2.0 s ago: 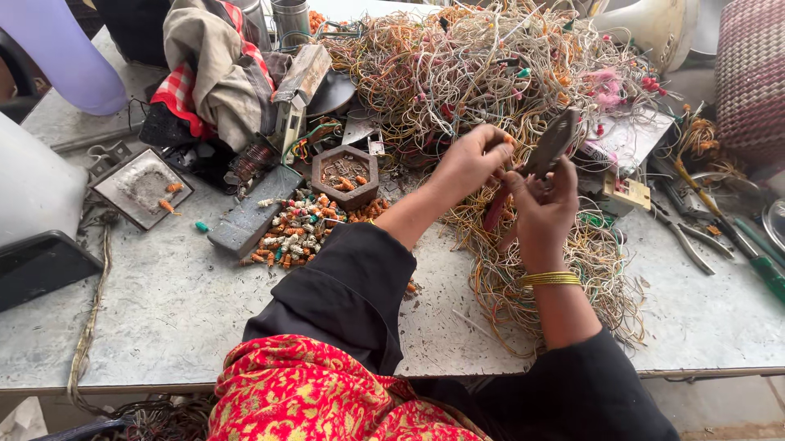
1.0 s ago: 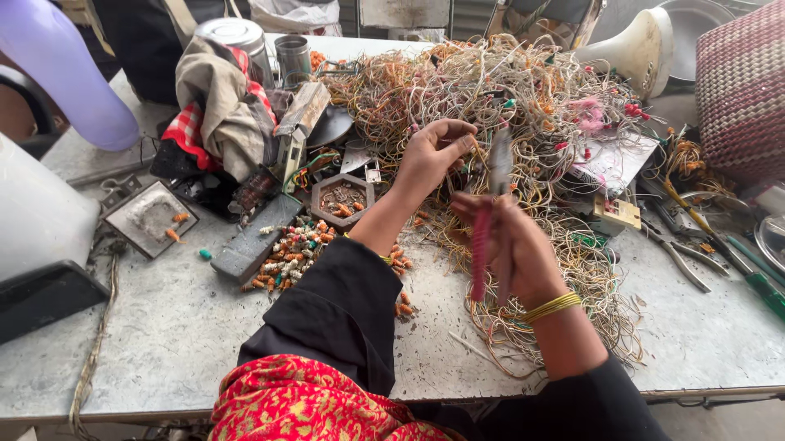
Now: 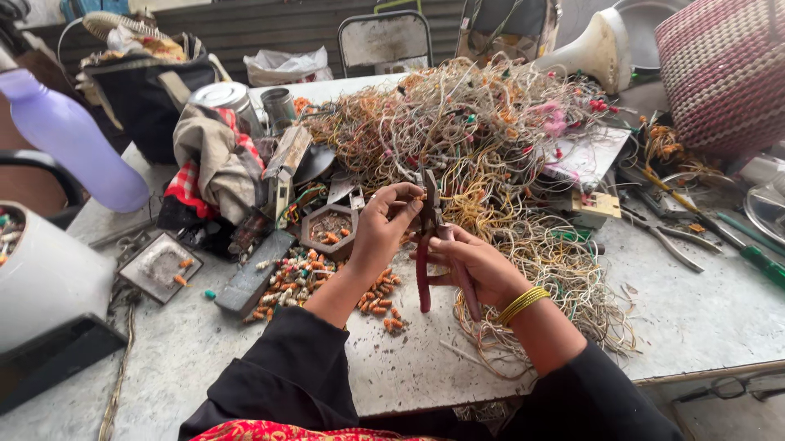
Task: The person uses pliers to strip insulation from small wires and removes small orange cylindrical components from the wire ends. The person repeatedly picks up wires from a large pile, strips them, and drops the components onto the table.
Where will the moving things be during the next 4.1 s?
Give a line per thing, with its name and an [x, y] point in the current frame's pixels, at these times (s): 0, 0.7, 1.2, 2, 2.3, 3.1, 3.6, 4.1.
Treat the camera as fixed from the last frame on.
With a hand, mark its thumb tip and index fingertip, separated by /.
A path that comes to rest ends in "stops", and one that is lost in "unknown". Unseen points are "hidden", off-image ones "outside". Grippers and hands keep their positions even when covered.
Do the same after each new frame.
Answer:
red-handled pliers: [438, 239] [436, 238] [432, 238] [429, 253] [463, 238] [470, 235] [458, 236] [454, 238]
thin wire with orange component: [423, 197] [410, 210] [411, 210] [412, 219] hidden hidden hidden hidden
left hand: [420, 202]/[421, 193] [407, 218]/[405, 204] [406, 216]/[405, 202] [396, 213]/[401, 207] [389, 239]/[391, 230] [471, 216]/[483, 218] [444, 216]/[447, 223] [443, 221]/[447, 217]
right hand: [438, 240]/[428, 234] [420, 244]/[428, 254] [416, 249]/[425, 240] [411, 257]/[406, 272] [456, 223]/[427, 230] [475, 223]/[423, 223] [464, 225]/[418, 225] [458, 229]/[412, 233]

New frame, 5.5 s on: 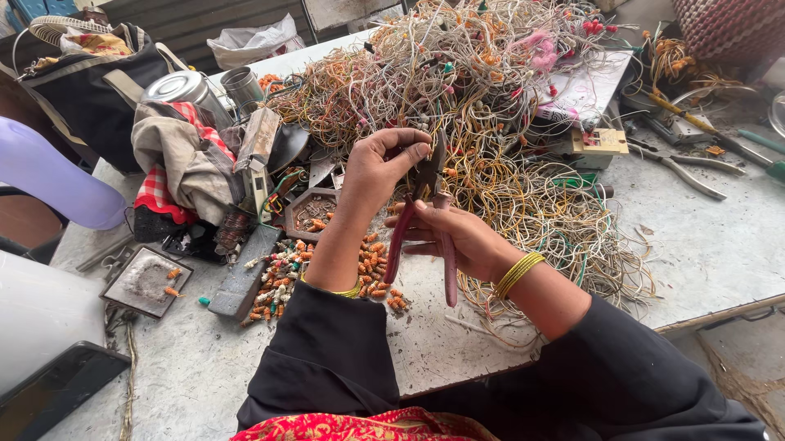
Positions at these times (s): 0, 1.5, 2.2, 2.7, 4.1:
red-handled pliers: [426, 208] [449, 205] [443, 205] [444, 205] [410, 252]
left hand: [425, 148]/[428, 140] [371, 217]/[381, 203] [471, 190]/[477, 174] [450, 195]/[453, 183] [452, 223]/[445, 212]
right hand: [420, 200]/[395, 216] [443, 183]/[414, 192] [454, 183]/[409, 190] [446, 188]/[402, 197] [400, 250]/[371, 261]

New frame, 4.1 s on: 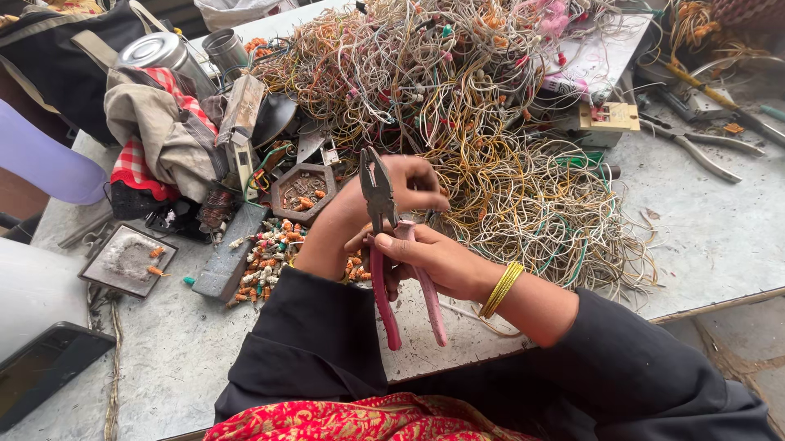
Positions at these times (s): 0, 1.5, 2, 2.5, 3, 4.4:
red-handled pliers: [392, 239] [417, 204] [425, 194] [430, 195] [475, 158] [411, 207]
left hand: [441, 206]/[434, 194] [400, 135]/[403, 122] [409, 140]/[413, 124] [416, 137]/[418, 120] [348, 202]/[356, 191] [379, 122]/[378, 109]
right hand: [380, 237]/[351, 248] [406, 191]/[389, 193] [412, 180]/[391, 182] [409, 182]/[398, 192] [488, 131]/[452, 142] [400, 195]/[389, 199]

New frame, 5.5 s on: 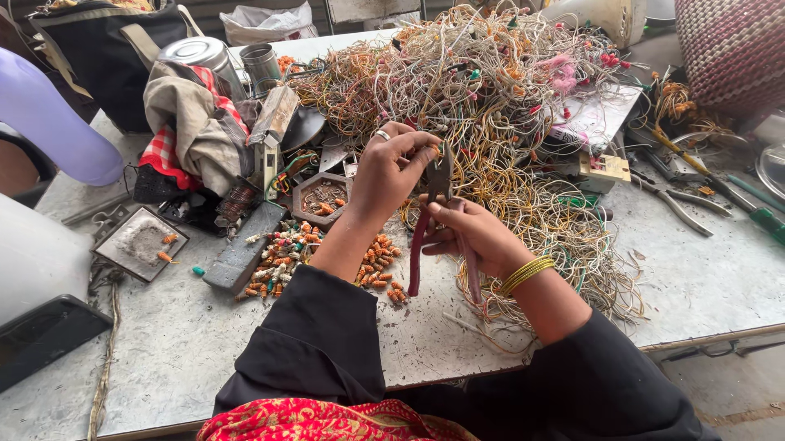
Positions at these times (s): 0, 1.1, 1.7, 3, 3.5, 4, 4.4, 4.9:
red-handled pliers: [440, 214] [460, 200] [463, 202] [529, 171] [629, 312] outside outside outside
thin wire with orange component: [437, 149] [456, 149] [463, 148] hidden hidden hidden hidden hidden
left hand: [434, 152]/[436, 140] [449, 157]/[450, 144] [457, 154]/[458, 144] [395, 231]/[389, 218] [448, 247]/[471, 240] [477, 246]/[494, 231] outside [488, 242]/[486, 240]
right hand: [434, 204]/[419, 202] [446, 193]/[441, 188] [450, 189]/[446, 203] [544, 136]/[514, 145] [667, 307]/[618, 307] outside/[699, 419] outside outside

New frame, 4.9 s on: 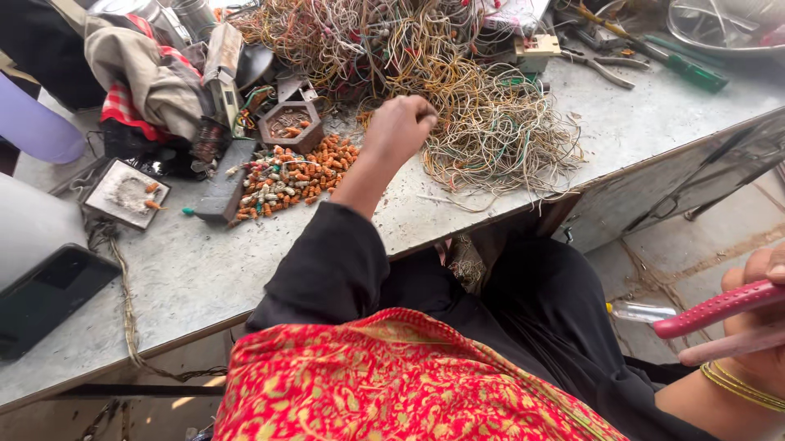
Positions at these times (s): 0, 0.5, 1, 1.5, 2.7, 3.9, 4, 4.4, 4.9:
red-handled pliers: [730, 318] [729, 289] [598, 242] [517, 262] [458, 289] [365, 94] [372, 95] [375, 98] [381, 100]
thin wire with orange component: hidden hidden hidden [414, 106] [377, 48] [321, 20] [327, 22] [345, 26] [356, 33]
left hand: [436, 118]/[435, 119] [441, 123]/[436, 121] [413, 108]/[415, 105] [422, 120]/[412, 109] [380, 60]/[369, 55] [317, 34]/[311, 25] [324, 35]/[318, 26] [346, 38]/[340, 18] [352, 42]/[350, 29]
right hand: outside/[773, 292] outside/[749, 260] [603, 224]/[572, 225] [517, 243]/[493, 250] [453, 312]/[435, 289] [354, 103]/[348, 79] [362, 102]/[358, 77] [364, 106]/[360, 75] [367, 105]/[364, 86]

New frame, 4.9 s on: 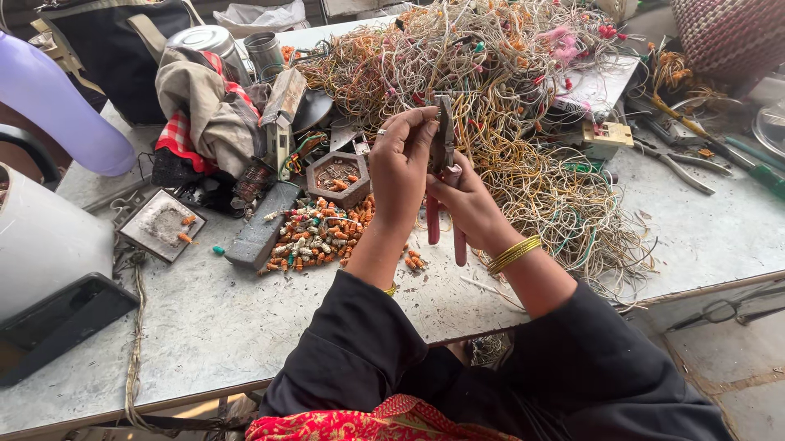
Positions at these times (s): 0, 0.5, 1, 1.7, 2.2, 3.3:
red-handled pliers: [445, 175] [446, 175] [447, 170] [565, 143] [573, 135] [529, 149]
left hand: [432, 124]/[432, 111] [436, 128]/[434, 119] [439, 129]/[437, 118] [406, 212]/[408, 203] [444, 177]/[451, 174] [468, 137]/[472, 126]
right hand: [430, 179]/[430, 159] [429, 179]/[432, 153] [424, 175]/[422, 189] [584, 119]/[557, 113] [615, 117]/[585, 111] [534, 118]/[508, 128]

